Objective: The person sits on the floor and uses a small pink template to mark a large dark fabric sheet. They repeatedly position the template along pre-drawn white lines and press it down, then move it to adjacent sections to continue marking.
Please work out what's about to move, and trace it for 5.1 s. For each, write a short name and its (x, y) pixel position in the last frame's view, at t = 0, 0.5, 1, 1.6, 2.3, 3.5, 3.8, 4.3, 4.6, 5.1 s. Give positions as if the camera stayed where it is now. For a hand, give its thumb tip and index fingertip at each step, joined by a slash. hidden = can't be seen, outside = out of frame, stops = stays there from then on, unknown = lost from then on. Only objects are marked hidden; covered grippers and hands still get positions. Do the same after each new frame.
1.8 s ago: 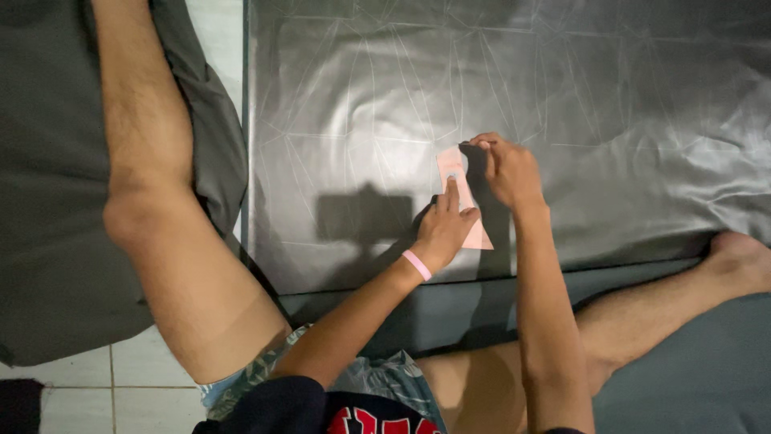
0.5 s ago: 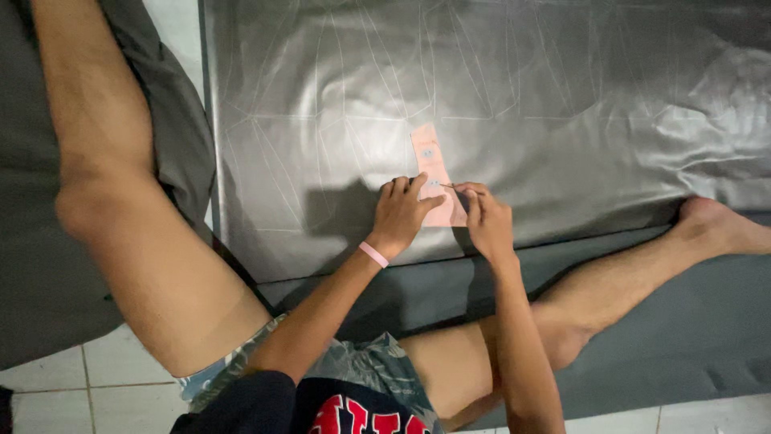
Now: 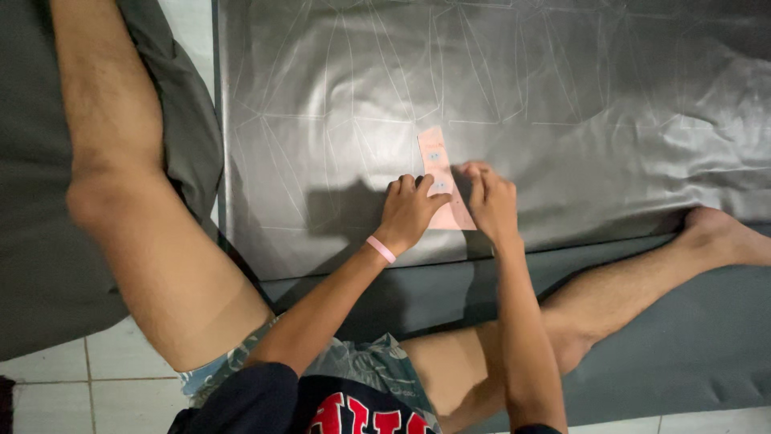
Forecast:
long pink template: (442, 183) (442, 185) (446, 173) (465, 173) (467, 169) (460, 169) (459, 172) (460, 171) (452, 172) (469, 182)
thin marking pen: (460, 168) (441, 157) (510, 201) hidden hidden hidden hidden hidden (428, 128) (484, 134)
left hand: (434, 205)/(448, 198) (436, 199)/(455, 185) (445, 185)/(424, 167) (464, 212)/(446, 165) (464, 208)/(448, 161) (475, 219)/(475, 198) (472, 231)/(476, 209) (481, 223)/(482, 200) (480, 222)/(479, 198) (467, 215)/(473, 189)
right hand: (469, 168)/(461, 168) (468, 151)/(460, 151) (517, 210)/(519, 198) (477, 226)/(489, 189) (481, 217)/(488, 187) (526, 178)/(529, 166) (472, 230)/(465, 223) (460, 169)/(451, 163) (444, 130)/(434, 123) (499, 133)/(489, 132)

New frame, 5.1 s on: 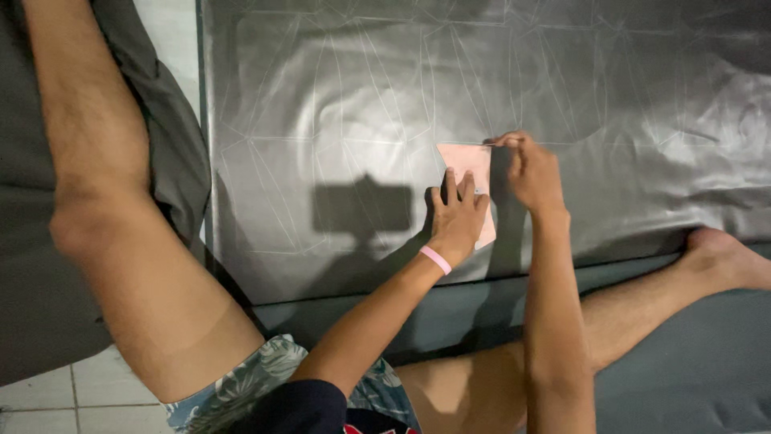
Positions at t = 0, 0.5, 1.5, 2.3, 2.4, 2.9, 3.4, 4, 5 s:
long pink template: (475, 188) (472, 185) (469, 174) (474, 179) (474, 180) (363, 198) (380, 195) (509, 20) outside
thin marking pen: (493, 141) (499, 197) (494, 207) (490, 183) (493, 186) hidden hidden hidden hidden
left hand: (473, 222)/(479, 196) (475, 228)/(482, 188) (477, 223)/(477, 179) (480, 230)/(471, 170) (480, 233)/(475, 174) (391, 204)/(375, 195) (359, 192)/(365, 189) (505, 59)/(484, 43) (508, 182)/(490, 168)
right hand: (508, 140)/(498, 139) (515, 214)/(504, 195) (517, 213)/(508, 211) (515, 184)/(505, 183) (523, 195)/(512, 191) (561, 419)/(561, 415) (630, 386)/(619, 365) (635, 382)/(613, 383) (764, 204)/outside

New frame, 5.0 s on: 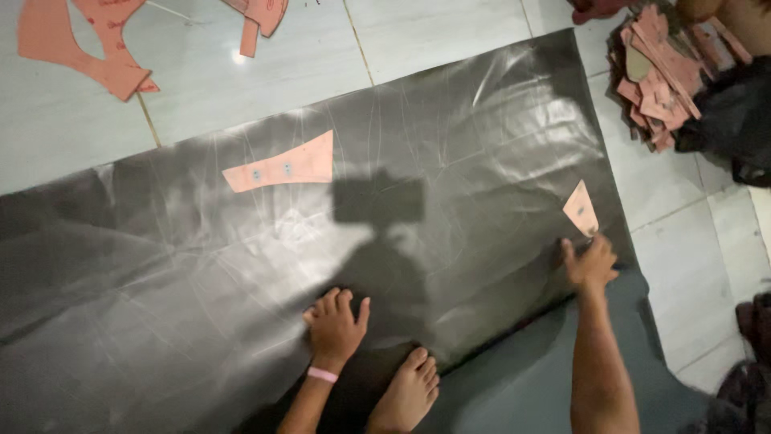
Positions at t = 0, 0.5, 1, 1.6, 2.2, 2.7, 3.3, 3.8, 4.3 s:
short rounded pink template: (581, 209) (580, 222) (488, 236) (264, 347) (272, 344) (270, 359) (229, 338) (232, 335) (236, 327)
left hand: (366, 299)/(347, 293) (363, 297)/(344, 287) (326, 299)/(320, 293) (268, 391)/(256, 362) (276, 371)/(271, 356) (204, 382)/(200, 367) (193, 361)/(199, 344) (197, 358)/(204, 339) (233, 345)/(226, 328)
right hand: (562, 244)/(595, 232) (558, 223)/(583, 227) (492, 252)/(497, 257) (297, 333)/(289, 319) (496, 426)/(499, 402) (278, 396)/(285, 354) (244, 365)/(250, 330) (244, 362)/(252, 328) (256, 340)/(267, 311)

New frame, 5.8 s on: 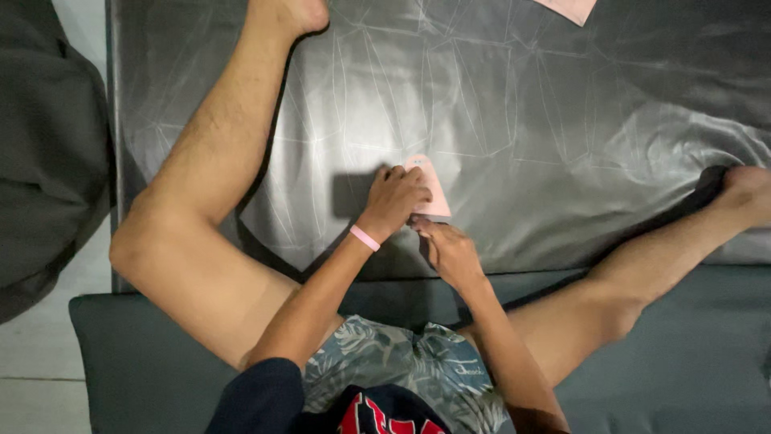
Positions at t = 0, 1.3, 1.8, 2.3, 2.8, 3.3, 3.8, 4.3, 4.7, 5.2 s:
short rounded pink template: (426, 188) (427, 186) (388, 175) (457, 191) (454, 188) (453, 186) (453, 180) stops
thin marking pen: (417, 221) (427, 157) hidden hidden hidden hidden (449, 208) (442, 158) (492, 164) (463, 218)
left hand: (409, 207)/(424, 202) (420, 204)/(435, 190) (404, 180)/(388, 176) (431, 217)/(432, 188) (431, 217)/(432, 184) (454, 203)/(449, 183) (480, 216)/(481, 188) (482, 211)/(483, 186) (474, 200)/(469, 187) (455, 199)/(462, 192)
right hand: (434, 236)/(423, 227) (446, 151)/(437, 152) (512, 215)/(510, 210) (468, 222)/(480, 192) (467, 218)/(477, 189) (469, 213)/(484, 185) (459, 209)/(451, 205) (457, 168)/(444, 156) (512, 169)/(501, 164) (482, 227)/(475, 221)

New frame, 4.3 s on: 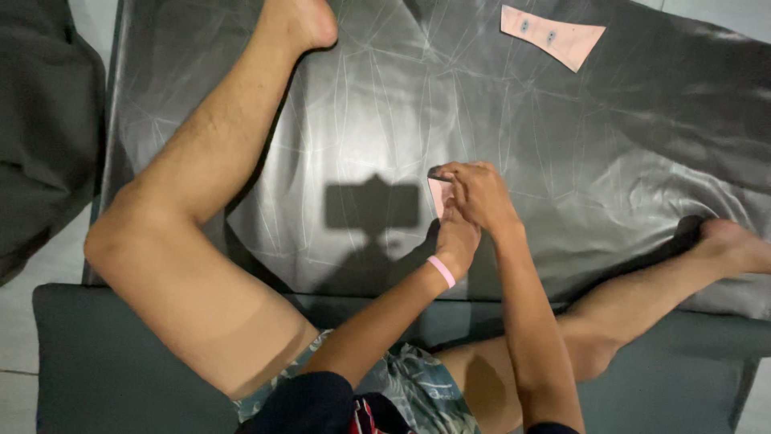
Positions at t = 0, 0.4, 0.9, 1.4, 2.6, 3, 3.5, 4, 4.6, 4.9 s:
short rounded pink template: (445, 199) (449, 197) (448, 197) (448, 198) (446, 197) (474, 210) stops
thin marking pen: (437, 172) (484, 183) (451, 232) (465, 224) (506, 221) hidden hidden hidden (465, 221) (480, 180)
left hand: (467, 229)/(469, 204) (460, 217)/(457, 203) (443, 213)/(450, 208) (443, 215)/(454, 184) (433, 191)/(429, 180) (427, 212)/(436, 196) (433, 213)/(453, 198) (459, 217)/(458, 198) (466, 230)/(486, 208) (470, 226)/(486, 210)
right hand: (450, 184)/(439, 170) (502, 190)/(492, 185) (468, 243)/(462, 236) (480, 230)/(472, 226) (504, 233)/(516, 219) (476, 237)/(496, 210) (473, 233)/(495, 209) (478, 231)/(501, 209) (475, 222)/(467, 220) (492, 194)/(486, 184)

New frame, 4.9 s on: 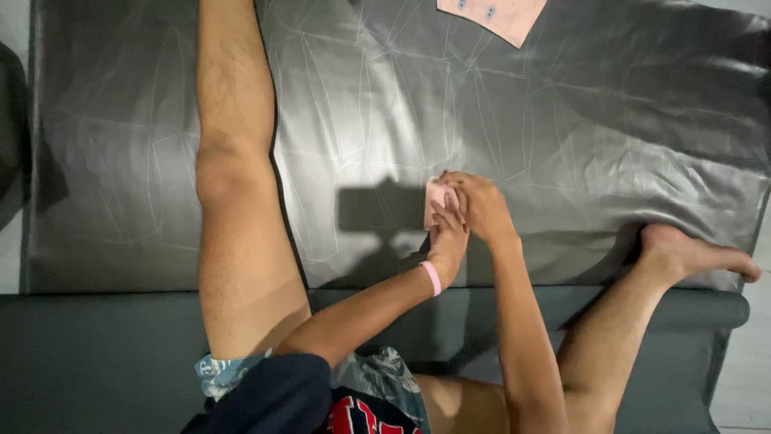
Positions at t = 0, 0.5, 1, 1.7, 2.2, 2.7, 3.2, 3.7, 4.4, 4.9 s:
short rounded pink template: (440, 206) (444, 201) (444, 196) (444, 198) (440, 197) (414, 174) (487, 205) (484, 198) (482, 197) (476, 198)
thin marking pen: (442, 180) (471, 230) (473, 208) (453, 197) (447, 170) (549, 231) hidden hidden hidden (479, 226)
left hand: (435, 224)/(451, 207) (433, 219)/(440, 214) (431, 215)/(436, 214) (428, 217)/(436, 213) (427, 215)/(444, 203) (422, 183)/(408, 171) (456, 228)/(461, 201) (461, 226)/(467, 197) (487, 225)/(475, 199) (517, 236)/(505, 207)
right hand: (454, 194)/(448, 184) (482, 243)/(473, 236) (493, 217)/(485, 214) (471, 193)/(463, 192) (461, 172)/(453, 174) (553, 231)/(544, 230) (493, 234)/(509, 209) (493, 227)/(505, 204) (497, 225)/(511, 204) (496, 231)/(484, 226)

